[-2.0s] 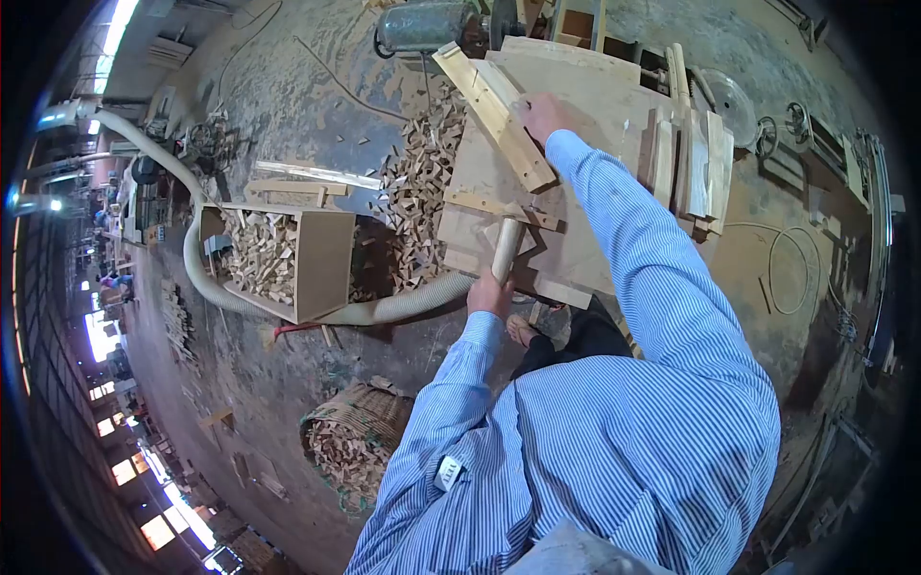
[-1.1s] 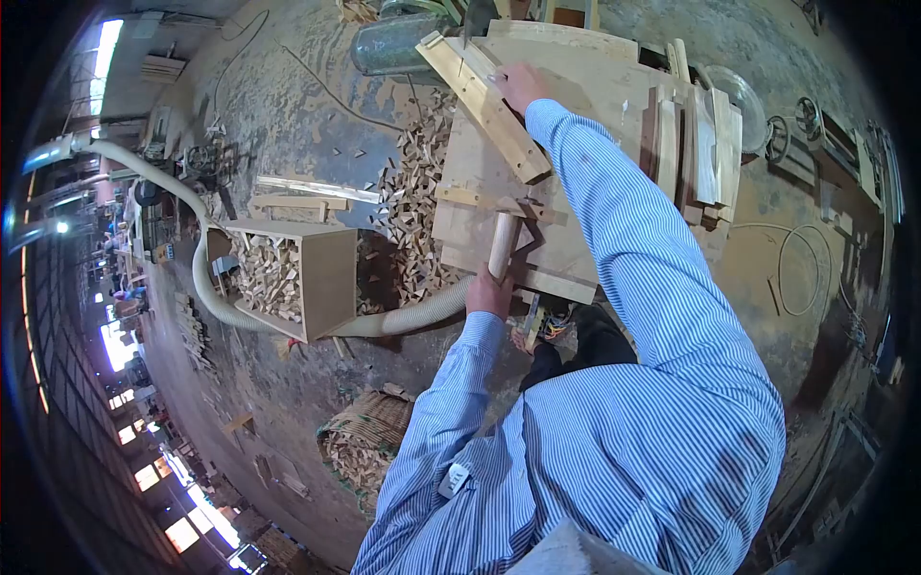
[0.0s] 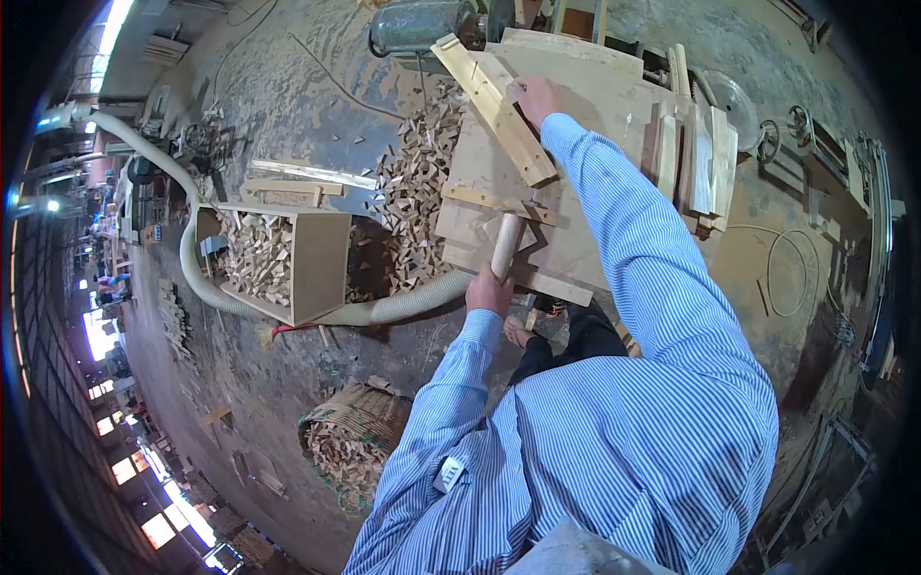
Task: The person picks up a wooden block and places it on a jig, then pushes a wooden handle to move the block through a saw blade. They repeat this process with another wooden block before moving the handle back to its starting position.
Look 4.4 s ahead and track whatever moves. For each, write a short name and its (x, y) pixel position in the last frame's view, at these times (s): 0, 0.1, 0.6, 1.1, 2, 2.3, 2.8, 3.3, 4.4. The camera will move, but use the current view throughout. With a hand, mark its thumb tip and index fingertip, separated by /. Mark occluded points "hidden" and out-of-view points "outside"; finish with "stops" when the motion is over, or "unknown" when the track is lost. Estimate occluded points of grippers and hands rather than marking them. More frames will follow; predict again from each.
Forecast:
wooden sliding jig with handle: (544, 190) (541, 191) (545, 182) (550, 152) (548, 184) (543, 189) (547, 170) (551, 146) (538, 228)
pale wooden block: (499, 76) (495, 73) (493, 60) (503, 44) (497, 69) (486, 62) (490, 47) (499, 32) (453, 269)
left hand: (510, 277)/(491, 271) (511, 279)/(492, 273) (514, 269)/(493, 266) (522, 241)/(502, 236) (513, 271)/(493, 269) (510, 277)/(491, 277) (514, 258)/(497, 257) (522, 235)/(504, 234) (453, 286)/(445, 264)
right hand: (511, 87)/(513, 85) (506, 82)/(508, 81) (502, 66)/(503, 67) (506, 43)/(509, 43) (507, 77)/(510, 78) (494, 67)/(500, 68) (501, 51)/(503, 53) (503, 37)/(509, 37) (480, 268)/(473, 260)

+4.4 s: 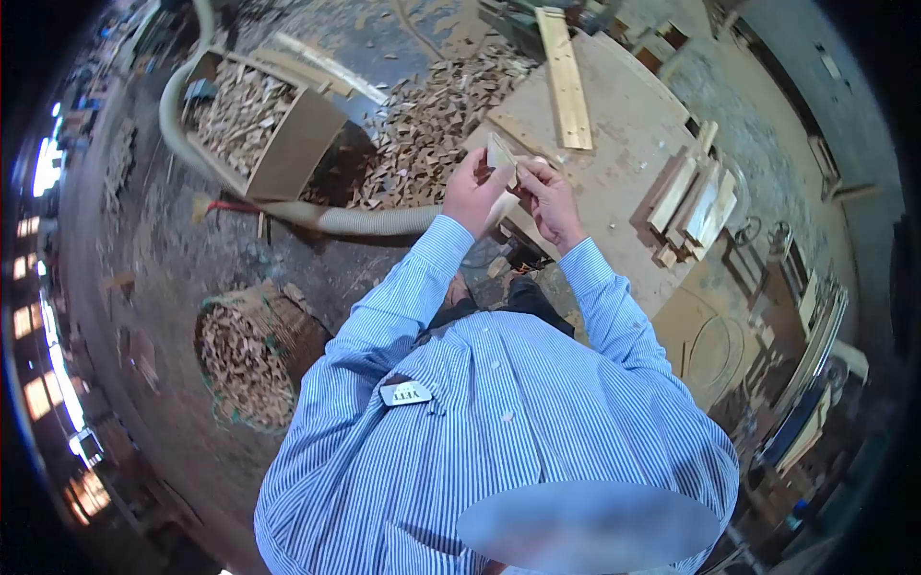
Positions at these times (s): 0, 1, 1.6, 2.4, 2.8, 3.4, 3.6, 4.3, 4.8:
wooden sliding jig with handle: (590, 161) (546, 178) (544, 184) (579, 183) (583, 183) (575, 179) (573, 178) (566, 171) (584, 150)
pale wooden block: (672, 194) (672, 194) (672, 194) (672, 194) (648, 184) (603, 148) (573, 111) (554, 77) (559, 63)
left hand: (502, 167)/(496, 150) (246, 265)/(255, 250) (388, 246)/(387, 243) (484, 236)/(476, 221) (491, 245)/(476, 224) (491, 237)/(474, 227) (502, 228)/(482, 223) (514, 214)/(486, 216) (535, 190)/(507, 191)
right hand: (523, 169)/(517, 162) (415, 255)/(424, 244) (427, 250)/(431, 234) (683, 245)/(698, 244) (646, 224)/(660, 217) (617, 190)/(634, 181) (595, 145)/(606, 140) (575, 84)/(577, 82) (589, 68)/(590, 69)

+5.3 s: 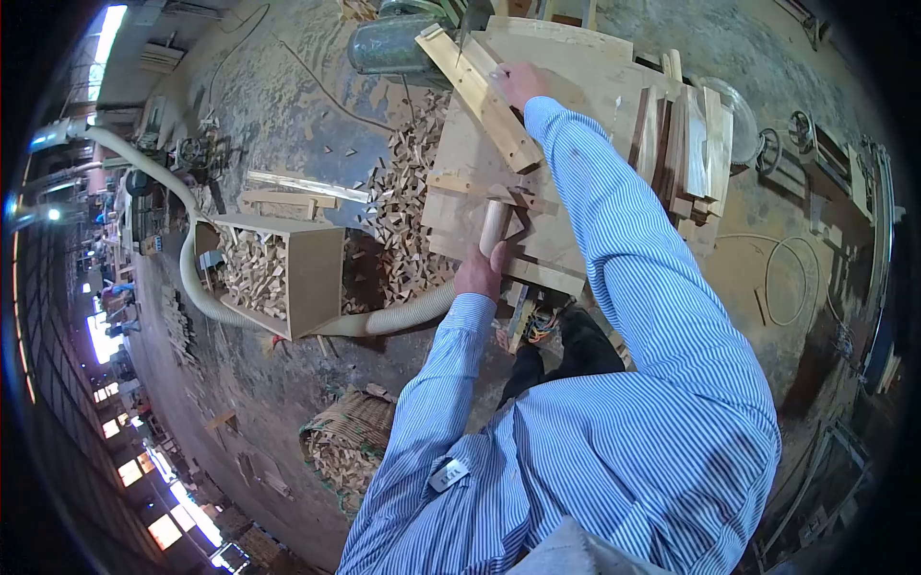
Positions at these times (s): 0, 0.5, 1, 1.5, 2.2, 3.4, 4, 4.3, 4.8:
wooden sliding jig with handle: (530, 177) (531, 193) (519, 230) (520, 223) (529, 175) (520, 219) (528, 177) (529, 178) (521, 213)
pale wooden block: (486, 66) (498, 70) (472, 107) (468, 95) (482, 60) (466, 88) (477, 61) (490, 56) (475, 91)
left hand: (502, 246)/(479, 256) (494, 267)/(474, 273) (486, 303)/(466, 308) (488, 295)/(468, 302) (499, 245)/(478, 256) (488, 293)/(469, 300) (500, 248)/(480, 259) (499, 249)/(479, 259) (490, 287)/(471, 294)
right hand: (492, 75)/(496, 75) (509, 97)/(517, 88) (485, 129)/(488, 129) (479, 110)/(483, 108) (490, 72)/(492, 71) (471, 100)/(475, 97) (481, 64)/(485, 60) (493, 66)/(502, 58) (483, 103)/(489, 104)

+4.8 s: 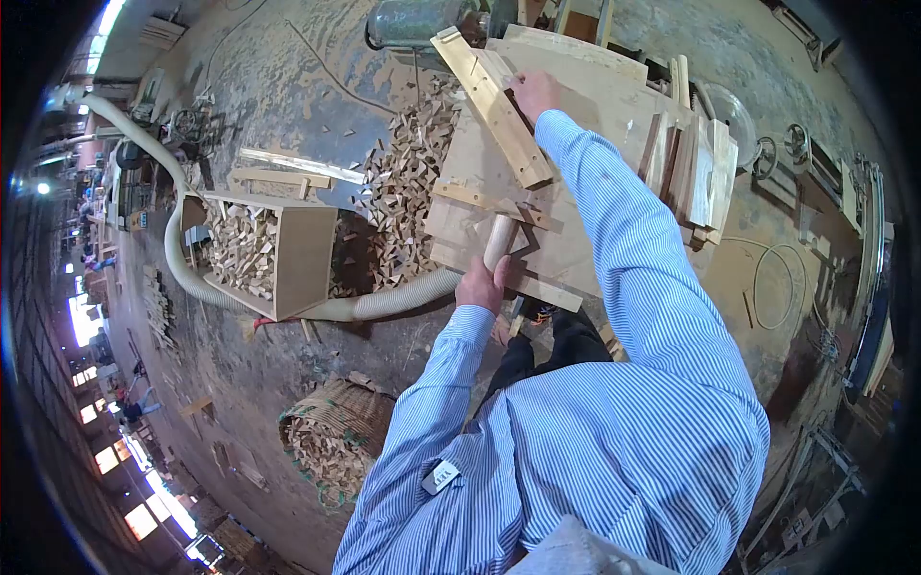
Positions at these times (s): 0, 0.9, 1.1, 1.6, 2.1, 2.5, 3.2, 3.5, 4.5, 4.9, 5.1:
wooden sliding jig with handle: (541, 188) (546, 169) (548, 155) (549, 162) (539, 195) (538, 196) (543, 160) (547, 159) (539, 207) (530, 224) (525, 240)
pale wooden block: (498, 70) (493, 42) (500, 33) (518, 31) (488, 67) (477, 55) (495, 30) (498, 32) (576, 103) (287, 260) hidden
left hand: (507, 259)/(484, 268) (511, 237)/(490, 246) (517, 222)/(495, 230) (514, 232)/(492, 242) (503, 268)/(481, 275) (501, 269)/(482, 276) (515, 230)/(494, 240) (516, 229)/(494, 239) (492, 289)/(472, 291) (483, 309)/(468, 307) (482, 317)/(467, 311)
right hand: (509, 81)/(515, 82) (499, 44)/(507, 47) (509, 35)/(508, 40) (518, 42)/(523, 34) (499, 72)/(505, 74) (486, 56)/(491, 60) (496, 31)/(500, 32) (505, 34)/(508, 39) (584, 93)/(578, 88) (303, 290)/(286, 251) (399, 287)/(397, 252)

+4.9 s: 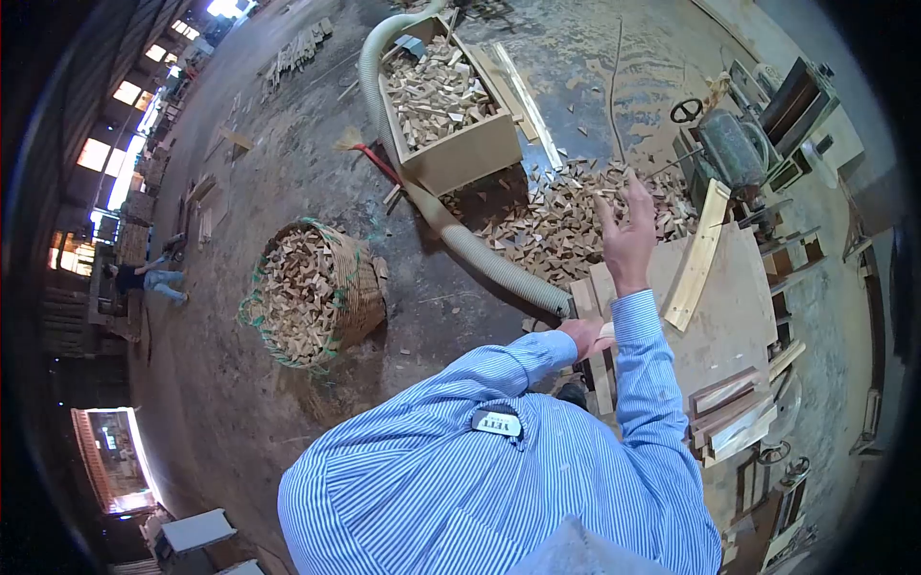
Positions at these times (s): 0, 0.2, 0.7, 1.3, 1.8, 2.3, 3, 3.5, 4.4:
wooden sliding jig with handle: (691, 331) (681, 335) (672, 346) (671, 338) (666, 336) (671, 333) (713, 313) (721, 311) (689, 325)
brownish wooden block: (724, 387) (724, 387) (724, 387) (718, 320) (696, 235) (701, 236) (720, 214) (727, 220) (709, 227)
left hand: (611, 341)/(596, 328) (606, 344)/(593, 330) (610, 346)/(593, 335) (608, 344)/(591, 331) (607, 345)/(588, 332) (616, 342)/(596, 330) (670, 323)/(649, 311) (679, 320)/(659, 308) (635, 336)/(614, 325)
right hand: (606, 201)/(635, 175) (617, 271)/(637, 255) (698, 417)/(714, 419) (717, 360)/(733, 360) (717, 272)/(720, 270) (721, 262)/(727, 260) (754, 248)/(758, 246) (761, 253)/(765, 250) (738, 254)/(736, 254)

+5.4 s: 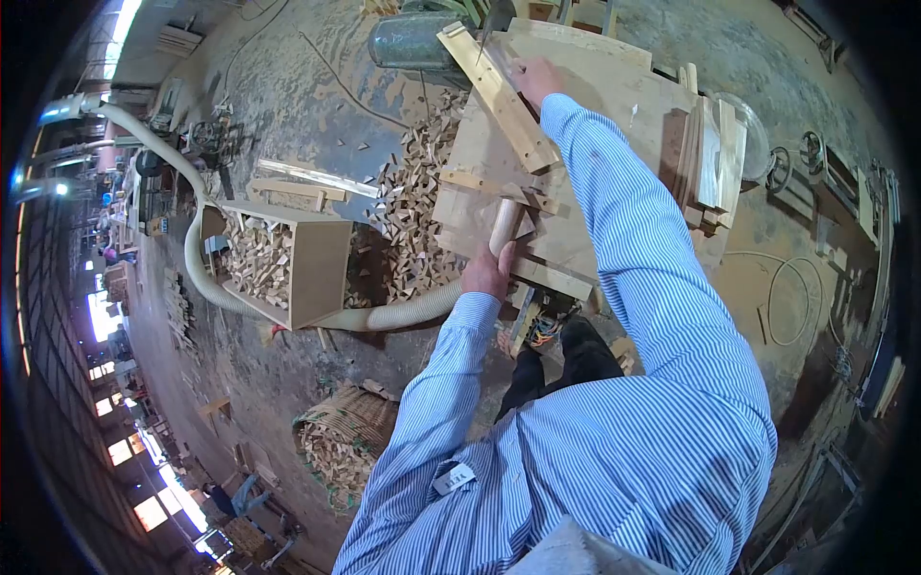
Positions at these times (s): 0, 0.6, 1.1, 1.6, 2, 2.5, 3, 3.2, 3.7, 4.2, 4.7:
wooden sliding jig with handle: (547, 174) (538, 211) (531, 223) (541, 188) (545, 175) (538, 205) (532, 217) (537, 212) (542, 179) (538, 202) (529, 234)
brownish wooden block: (504, 60) (499, 100) (479, 88) (490, 63) (506, 55) (501, 80) (478, 79) (482, 75) (496, 52) (496, 65) (479, 96)
left hand: (510, 245)/(490, 254) (498, 283)/(479, 287) (495, 297)/(476, 303) (507, 259)/(486, 268) (511, 245)/(490, 255) (501, 277)/(481, 282) (497, 291)/(477, 299) (499, 286)/(480, 293) (510, 251)/(489, 261) (502, 274)/(484, 279) (491, 306)/(474, 312)
right hand: (512, 68)/(514, 68) (514, 114)/(518, 109) (495, 101)/(495, 98) (504, 69)/(504, 69) (509, 64)/(512, 59) (512, 99)/(516, 98) (492, 89)/(495, 86) (493, 84)/(498, 81) (497, 57)/(502, 55) (502, 72)/(511, 63) (491, 104)/(495, 103)

